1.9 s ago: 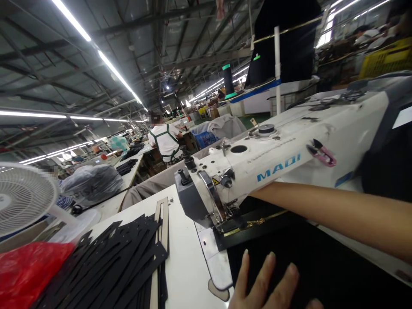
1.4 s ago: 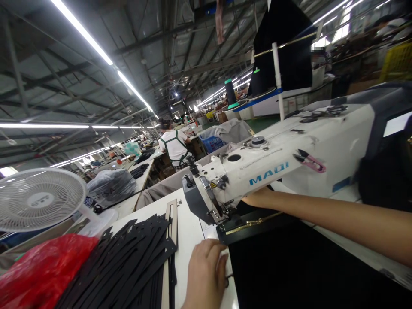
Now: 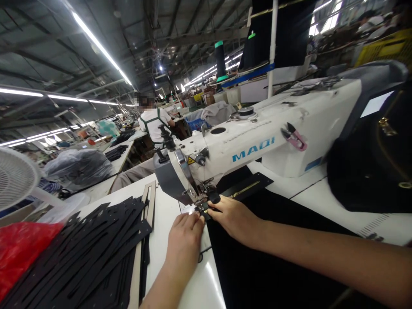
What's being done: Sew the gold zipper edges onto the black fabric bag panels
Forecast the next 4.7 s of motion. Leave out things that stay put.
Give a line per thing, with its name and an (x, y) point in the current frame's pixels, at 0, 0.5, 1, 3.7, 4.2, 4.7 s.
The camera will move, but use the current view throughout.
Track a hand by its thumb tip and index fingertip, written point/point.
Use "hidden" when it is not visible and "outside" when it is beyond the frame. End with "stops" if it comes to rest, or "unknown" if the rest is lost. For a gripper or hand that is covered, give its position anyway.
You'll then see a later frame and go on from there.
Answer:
black fabric panel with gold zipper and trim strip: (270, 249) (265, 253) (261, 246) hidden (271, 249) (271, 251)

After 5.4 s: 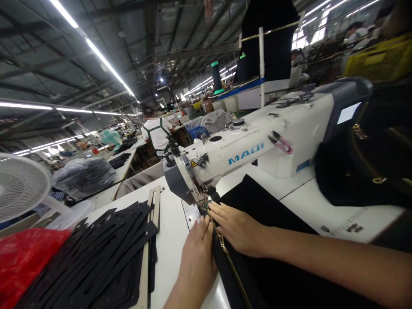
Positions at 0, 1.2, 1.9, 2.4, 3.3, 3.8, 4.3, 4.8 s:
black fabric panel with gold zipper and trim strip: (270, 249) (265, 235) (257, 218) (247, 207) (247, 204) (248, 206) (242, 199) (238, 202)
left hand: (205, 247)/(214, 224) (213, 262)/(221, 241) (206, 241)/(216, 232) (205, 241)/(214, 224) (211, 252)/(216, 229) (209, 253)/(216, 228) (201, 241)/(212, 223) (206, 241)/(216, 235)
right hand: (217, 229)/(207, 216) (257, 297)/(227, 272) (238, 265)/(220, 261) (228, 241)/(213, 239) (213, 210)/(213, 210) (219, 231)/(208, 233) (219, 229)/(205, 228) (251, 186)/(257, 189)

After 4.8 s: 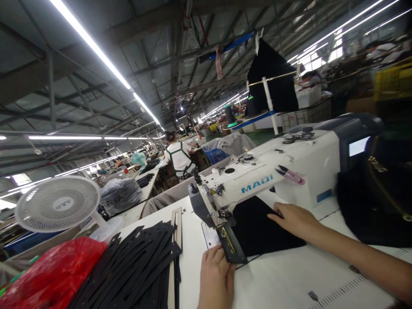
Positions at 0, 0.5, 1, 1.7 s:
black fabric panel with gold zipper and trim strip: (257, 227) (260, 225) (259, 226) (251, 215)
left hand: (227, 263)/(237, 258) (222, 266)/(231, 252) (229, 259)/(235, 258) (221, 239)/(226, 239)
right hand: (270, 212)/(277, 216) (257, 237)/(245, 230) (243, 256)/(234, 250) (235, 236)/(226, 238)

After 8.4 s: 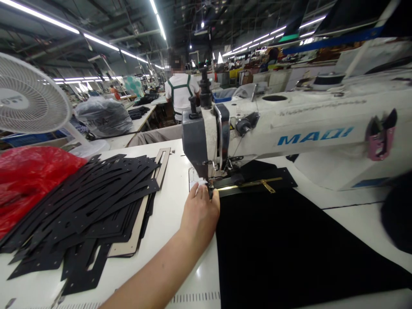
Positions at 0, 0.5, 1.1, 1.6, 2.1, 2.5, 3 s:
black fabric panel with gold zipper and trim strip: (290, 236) (289, 236) (286, 240) (276, 239) (277, 234) (270, 230) (274, 227)
left hand: (210, 198)/(215, 190) (209, 198)/(215, 190) (200, 198)/(209, 200) (203, 196)/(211, 198) (207, 193)/(212, 194) (202, 190)/(209, 193) (202, 192)/(211, 196)

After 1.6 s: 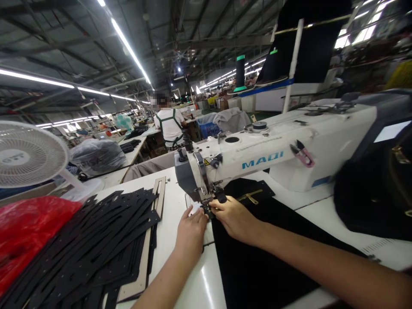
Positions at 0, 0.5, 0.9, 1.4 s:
black fabric panel with gold zipper and trim strip: (267, 245) (267, 241) (261, 238) (263, 234)

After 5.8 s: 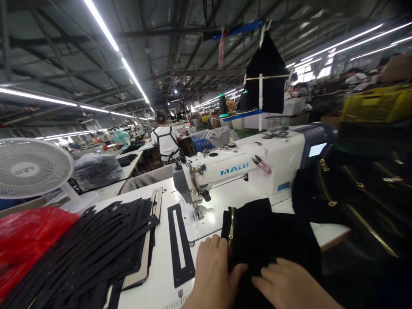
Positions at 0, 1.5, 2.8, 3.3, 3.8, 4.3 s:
black fabric panel with gold zipper: (270, 245) (268, 220) (268, 240) (266, 242) (265, 240) (262, 241)
left hand: (237, 264)/(232, 258) (217, 234)/(223, 233) (236, 272)/(218, 215) stops
right hand: (252, 274)/(252, 275) (300, 283)/(273, 277) unknown

